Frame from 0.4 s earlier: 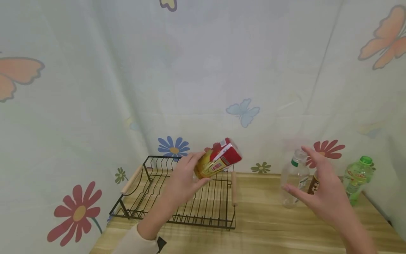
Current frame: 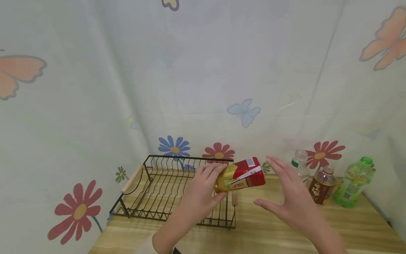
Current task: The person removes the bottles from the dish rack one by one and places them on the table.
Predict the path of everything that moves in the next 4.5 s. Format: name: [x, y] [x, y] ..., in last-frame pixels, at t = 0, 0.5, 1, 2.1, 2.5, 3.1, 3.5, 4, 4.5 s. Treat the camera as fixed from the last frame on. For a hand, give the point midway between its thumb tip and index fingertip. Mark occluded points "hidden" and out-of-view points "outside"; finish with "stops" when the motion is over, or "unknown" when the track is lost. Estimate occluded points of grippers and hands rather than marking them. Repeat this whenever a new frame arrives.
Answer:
red and gold labeled tea bottle: [238, 176] [241, 181] [242, 181] [254, 170] [255, 173] [254, 179] [255, 182] stops
left hand: [222, 177] [231, 181] [232, 181] [214, 180] [207, 199] [202, 213] [201, 219] stops
right hand: [255, 178] [243, 180] [241, 180] [250, 171] [248, 174] [248, 176] [249, 179] [248, 182] [248, 182]

